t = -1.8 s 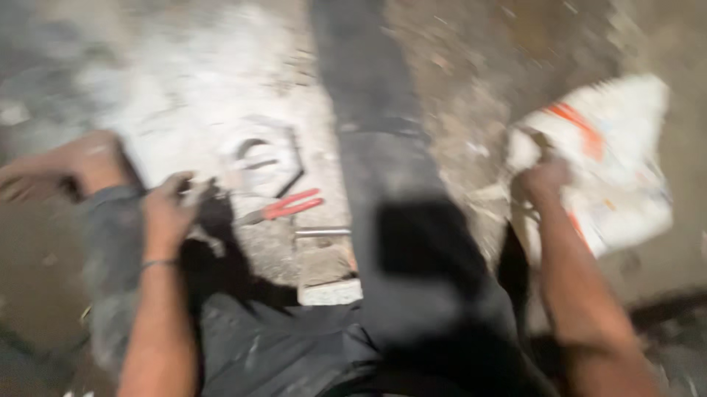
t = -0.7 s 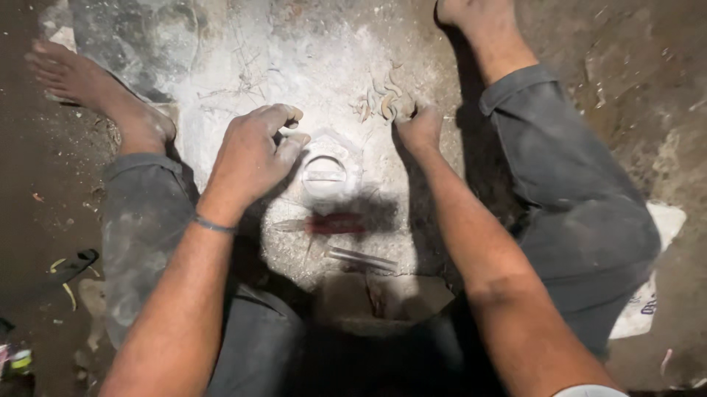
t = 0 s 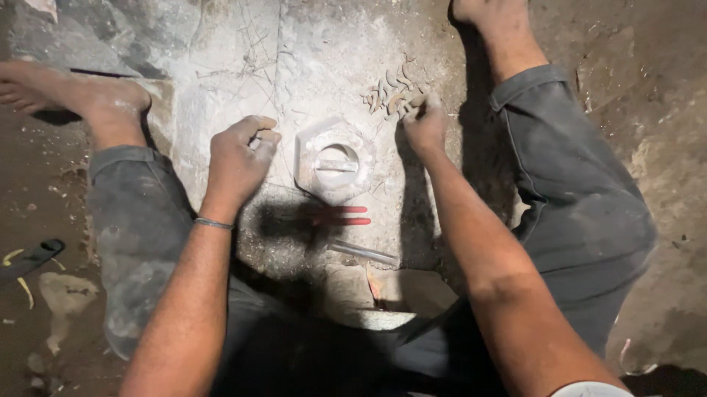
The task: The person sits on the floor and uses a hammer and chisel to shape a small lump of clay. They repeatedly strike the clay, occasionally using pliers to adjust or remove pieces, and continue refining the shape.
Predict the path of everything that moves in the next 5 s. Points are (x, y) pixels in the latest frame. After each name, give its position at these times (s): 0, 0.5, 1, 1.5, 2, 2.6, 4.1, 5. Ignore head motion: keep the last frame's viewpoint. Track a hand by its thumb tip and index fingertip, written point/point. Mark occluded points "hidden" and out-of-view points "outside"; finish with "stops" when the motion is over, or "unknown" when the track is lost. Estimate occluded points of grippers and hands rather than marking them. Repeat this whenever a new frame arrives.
metal-handled hammer: (349, 249) (349, 249) (343, 239) (350, 238) (359, 153) (370, 161) (358, 164) (363, 151)
small curved clay-coloured piece: (266, 135) (321, 136) (294, 142) (304, 146) stops
left hand: (275, 138)/(273, 126) (325, 150)/(321, 132) (297, 149)/(300, 145) (296, 158)/(304, 152) (297, 159)/(301, 156) (298, 161)/(298, 154) (298, 149)/(302, 147) (294, 155)/(303, 149)
right hand: (412, 112)/(417, 106) (335, 131)/(340, 123) (353, 247)/(356, 229) (344, 242)/(349, 239) (355, 152)/(359, 170) (352, 170)/(350, 170) (357, 164)/(362, 185) (341, 170)/(348, 176)

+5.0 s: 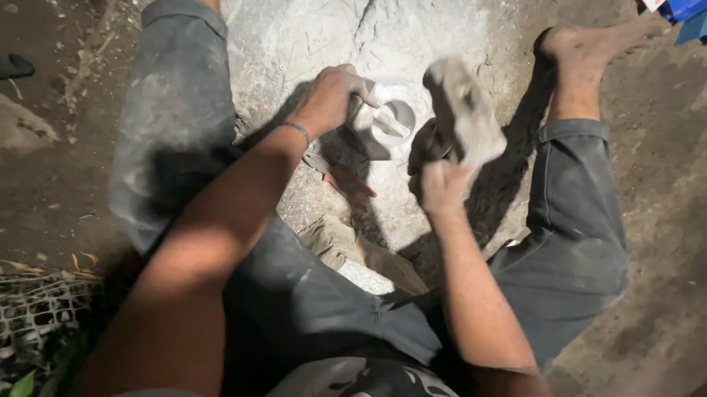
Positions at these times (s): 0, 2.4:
left hand: (353, 100)/(366, 100) (145, 224)/(150, 215)
right hand: (414, 137)/(410, 146) (402, 272)/(392, 260)

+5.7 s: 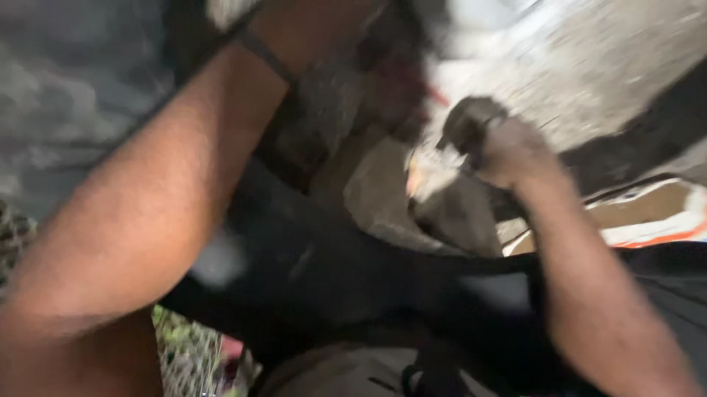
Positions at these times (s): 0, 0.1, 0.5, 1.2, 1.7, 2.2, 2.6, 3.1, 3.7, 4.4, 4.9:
metal-handled hammer: (482, 143) (471, 165) (485, 215) hidden outside hidden outside outside outside outside (553, 200)
right hand: (469, 167)/(470, 146) (468, 180)/(464, 152) (494, 204)/(504, 190) (663, 119)/(631, 126) (643, 277)/(616, 270) outside outside outside outside/(687, 282) outside/(688, 222) (534, 122)/(546, 106)

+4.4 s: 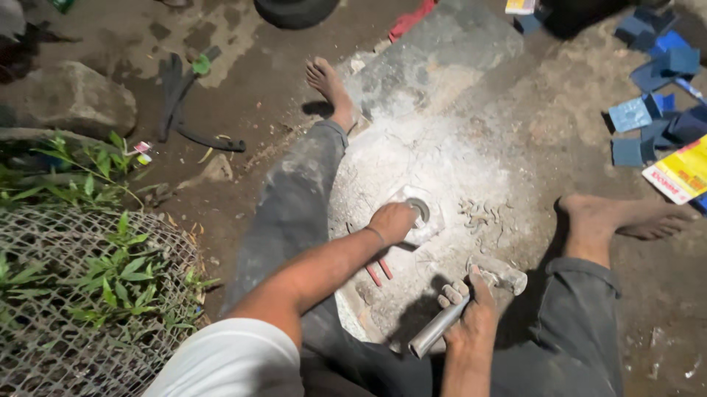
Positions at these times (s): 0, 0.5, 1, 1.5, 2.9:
metal-handled hammer: (470, 300) (427, 282) (357, 303) stops
left hand: (406, 222)/(408, 223) (392, 245)/(395, 245) (402, 243)/(402, 243) (379, 249)/(385, 247) (332, 69)/(340, 57)
right hand: (474, 273)/(469, 275) (426, 282)/(432, 279) (464, 306)/(472, 300) outside (417, 52)/(423, 47)

